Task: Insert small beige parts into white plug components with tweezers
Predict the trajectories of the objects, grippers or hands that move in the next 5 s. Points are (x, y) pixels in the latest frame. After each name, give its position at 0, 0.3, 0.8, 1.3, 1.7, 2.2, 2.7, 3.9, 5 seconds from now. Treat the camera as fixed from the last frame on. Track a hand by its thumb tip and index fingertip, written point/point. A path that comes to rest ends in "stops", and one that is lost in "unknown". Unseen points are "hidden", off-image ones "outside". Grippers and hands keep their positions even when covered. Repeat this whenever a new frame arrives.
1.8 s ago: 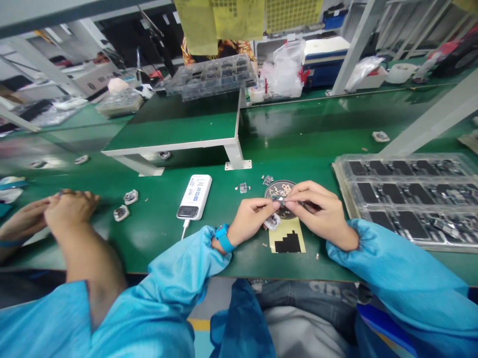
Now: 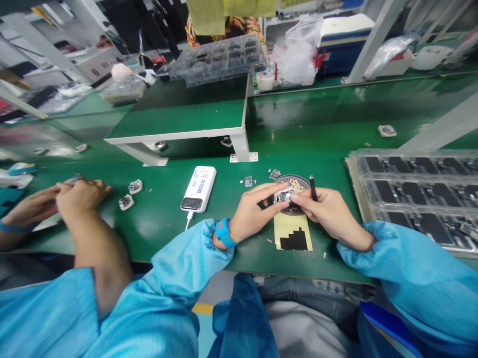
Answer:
black tweezers: (313, 189) (309, 191) (306, 191) (308, 187) (304, 198) (303, 201) (305, 195) (337, 176) (307, 204)
white plug component: (283, 196) (286, 198) (289, 197) (286, 192) (282, 195) (281, 196) (278, 196) (280, 140) (280, 140)
white plug component: (387, 130) (387, 130) (387, 130) (387, 130) (387, 130) (387, 130) (387, 130) hidden (278, 208)
left hand: (289, 205)/(291, 187) (291, 205)/(290, 187) (290, 203)/(292, 192) (288, 197)/(292, 188) (284, 199)/(288, 189) (284, 199)/(290, 190) (279, 198)/(285, 188) unknown
right hand: (291, 197)/(296, 204) (288, 203)/(294, 193) (286, 198)/(289, 198) (289, 193)/(291, 184) (293, 200)/(289, 195) (295, 199)/(288, 195) (295, 196)/(293, 194) (330, 175)/(316, 196) (294, 217)/(296, 214)

